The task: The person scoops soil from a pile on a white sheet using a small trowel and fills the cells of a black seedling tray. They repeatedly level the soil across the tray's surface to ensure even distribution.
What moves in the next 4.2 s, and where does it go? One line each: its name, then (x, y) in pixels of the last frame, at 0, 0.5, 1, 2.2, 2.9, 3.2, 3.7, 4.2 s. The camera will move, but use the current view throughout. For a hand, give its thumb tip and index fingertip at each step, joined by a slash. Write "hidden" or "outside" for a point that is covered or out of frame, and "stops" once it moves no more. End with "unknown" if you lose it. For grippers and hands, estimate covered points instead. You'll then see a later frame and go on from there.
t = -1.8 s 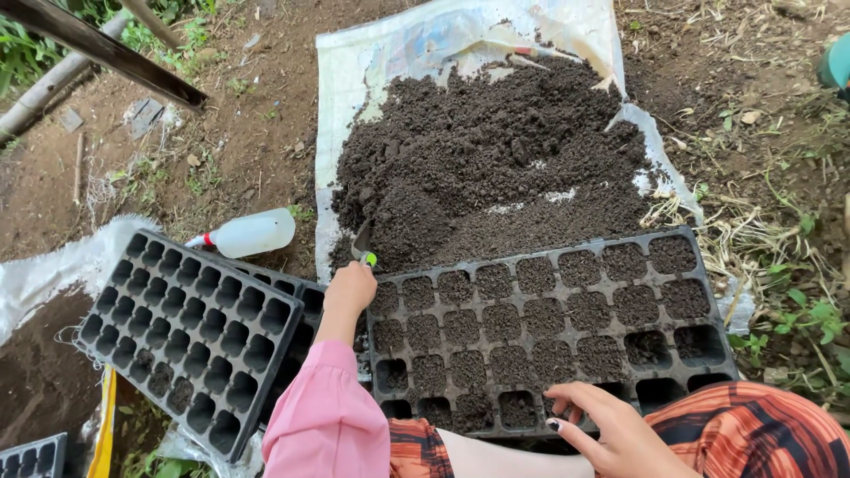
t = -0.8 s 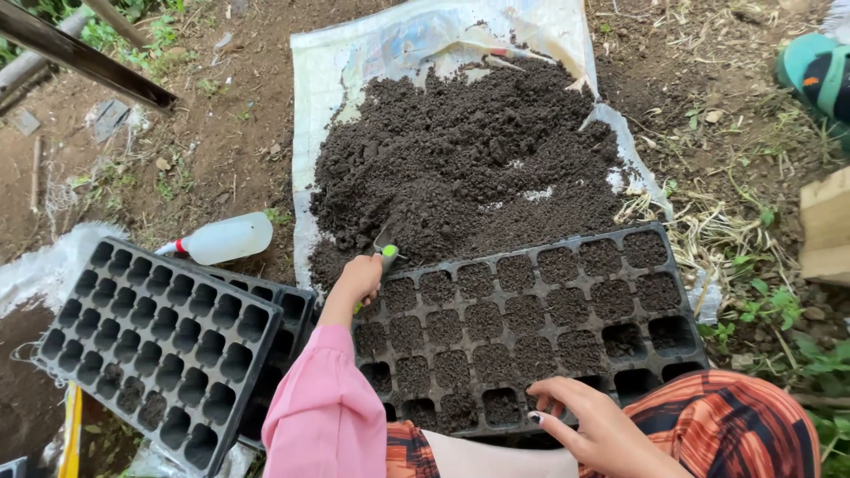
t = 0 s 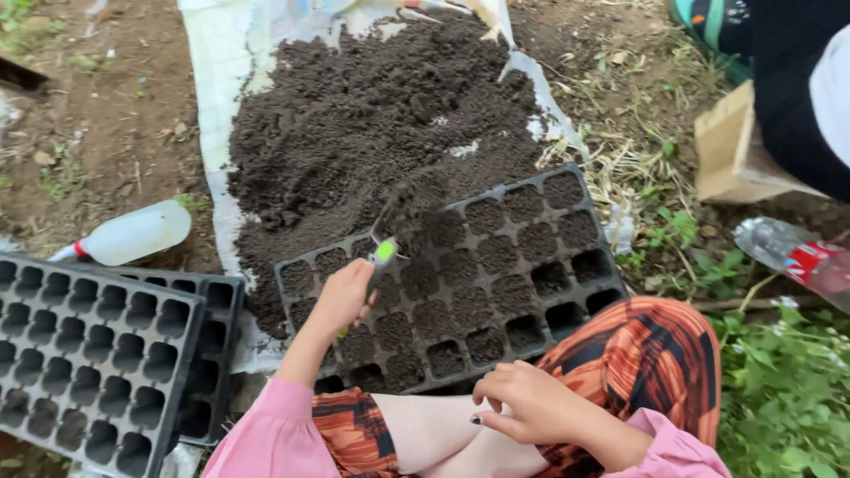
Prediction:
small trowel with gray and green handle: (386, 240) (473, 281) (504, 270) (506, 284) (501, 280) (509, 256) (543, 246) (557, 255)
left hand: (371, 267)/(371, 289) (454, 311)/(442, 308) (492, 303)/(473, 294) (489, 326)/(474, 305) (492, 318)/(472, 302) (500, 295)/(480, 278) (535, 282)/(513, 275) (543, 287)/(522, 280)
right hand: (475, 420)/(478, 408) (485, 436)/(484, 422) (482, 432)/(482, 416) (482, 426)/(485, 409) (483, 423)/(486, 407) (482, 422)/(485, 406) stops

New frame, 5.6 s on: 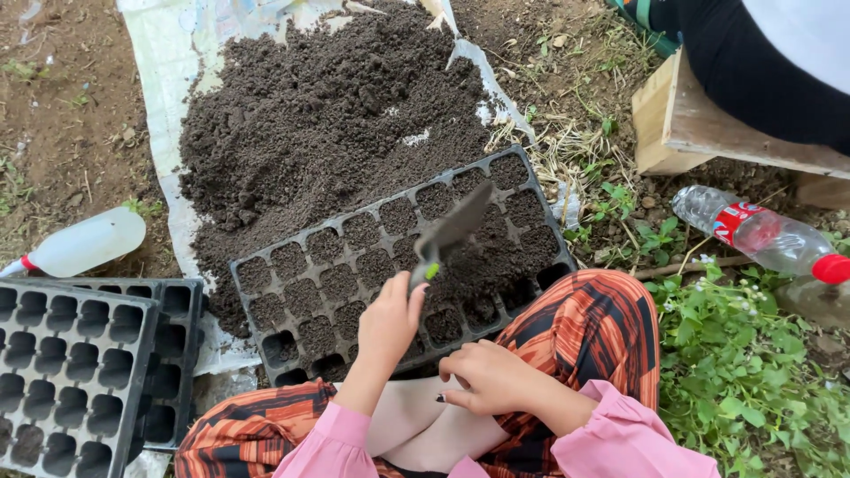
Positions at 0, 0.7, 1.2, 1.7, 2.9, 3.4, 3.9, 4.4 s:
small trowel with gray and green handle: (433, 251) (437, 274) (454, 287) (455, 243) (495, 269) (234, 221) (218, 207) (260, 193)
left hand: (424, 290)/(408, 275) (423, 312)/(407, 298) (440, 322)/(423, 309) (452, 279)/(432, 276) (482, 299)/(463, 291) (246, 249)/(238, 255) (230, 220)/(226, 233) (261, 208)/(262, 223)
right hand: (444, 399)/(447, 384) (443, 400)/(448, 386) (442, 399)/(447, 385) (442, 396)/(447, 383) (445, 399)/(450, 382) (443, 394)/(448, 383) (444, 368)/(455, 373) (439, 382)/(450, 379)

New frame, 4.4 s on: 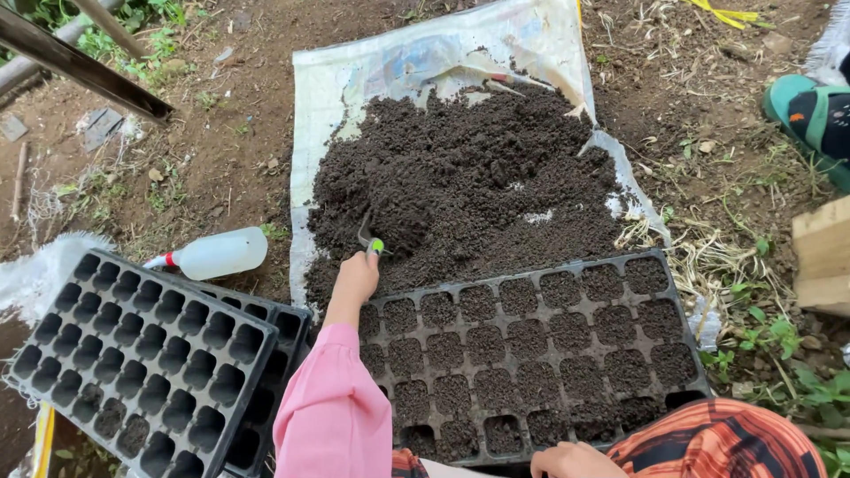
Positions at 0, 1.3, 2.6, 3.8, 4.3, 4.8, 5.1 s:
small trowel with gray and green handle: (375, 239) (405, 335) (591, 437) (557, 329) (559, 333) (548, 317) (517, 316)
left hand: (373, 253)/(368, 267) (383, 369)/(378, 355) (473, 473)/(473, 455) (395, 465)/(405, 468) (383, 469)/(395, 464) (385, 473)/(376, 459) (385, 476)/(368, 470)
right hand: outside outside/(544, 477) (581, 467)/(579, 456) (560, 372)/(573, 342) (560, 377)/(573, 345) (556, 353)/(564, 327) (528, 354)/(534, 336)

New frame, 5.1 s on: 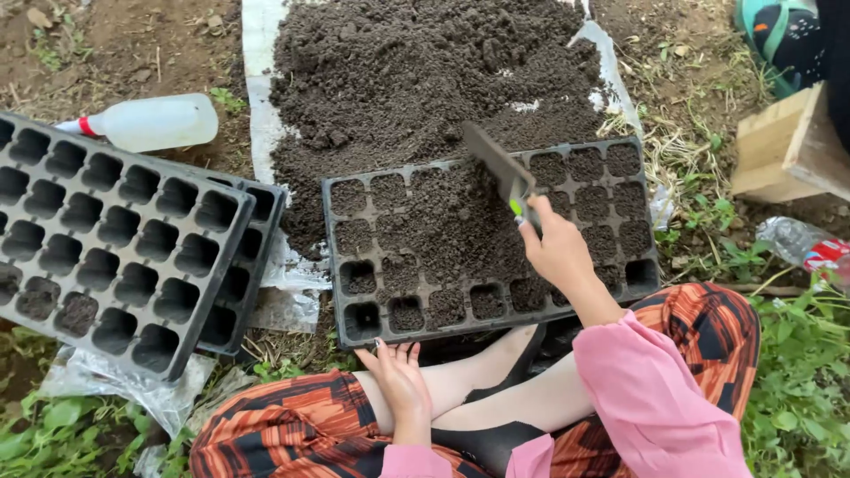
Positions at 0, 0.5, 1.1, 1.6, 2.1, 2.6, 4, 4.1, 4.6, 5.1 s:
small trowel with gray and green handle: (515, 190) (507, 179) (480, 231) (455, 273) (491, 251) (440, 306) (519, 266) (472, 279) (399, 206) (402, 273)
right hand: (524, 225)/(528, 210) (514, 212)/(521, 195) (501, 263)/(498, 239) (461, 310)/(464, 291) (487, 286)/(495, 264) (440, 351)/(445, 325) (519, 299)/(523, 288) (480, 319)/(483, 300) (422, 236)/(417, 210) (439, 291)/(416, 270)

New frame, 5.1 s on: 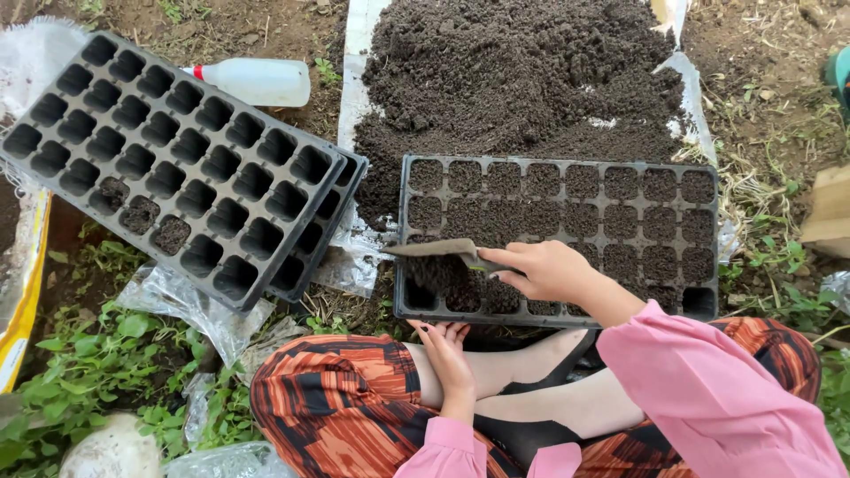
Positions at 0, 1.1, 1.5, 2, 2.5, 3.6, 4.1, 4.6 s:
small trowel with gray and green handle: (467, 254) (535, 306) (473, 297) (541, 244) (480, 277) (501, 317) (472, 292) (480, 293)
left hand: (425, 327)/(409, 319) (421, 334)/(410, 321) (417, 330)/(418, 316) (424, 323)/(411, 315) (422, 329)/(410, 316) (416, 329)/(443, 311) stops
right hand: (501, 276)/(481, 252) (540, 348)/(545, 322) (488, 344)/(486, 311) (541, 278)/(546, 258) (500, 313)/(497, 280) (506, 364)/(513, 333) (490, 340)/(487, 302) (499, 339)/(498, 303)

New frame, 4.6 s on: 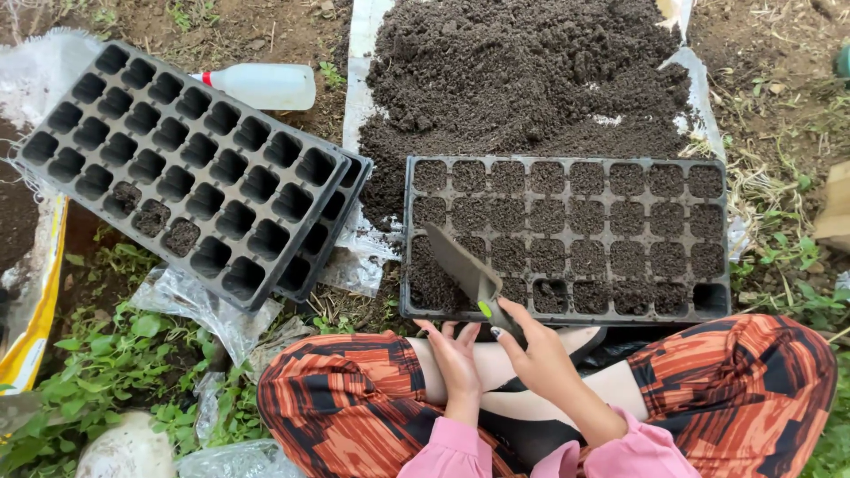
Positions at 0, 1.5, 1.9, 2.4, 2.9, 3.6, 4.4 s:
small trowel with gray and green handle: (485, 291) (472, 282) (481, 285) (462, 298) (462, 301) (485, 256) (517, 206)
left hand: (422, 327)/(443, 307) (429, 324)/(421, 312) (429, 323)/(418, 310) (430, 325)/(418, 313) (430, 322)/(418, 312) (422, 327)/(418, 315) (421, 326)/(426, 317)
right hand: (504, 337)/(502, 301) (484, 328)/(482, 291) (498, 321)/(491, 282) (489, 333)/(477, 296) (486, 337)/(474, 300) (501, 294)/(497, 257) (529, 249)/(526, 212)

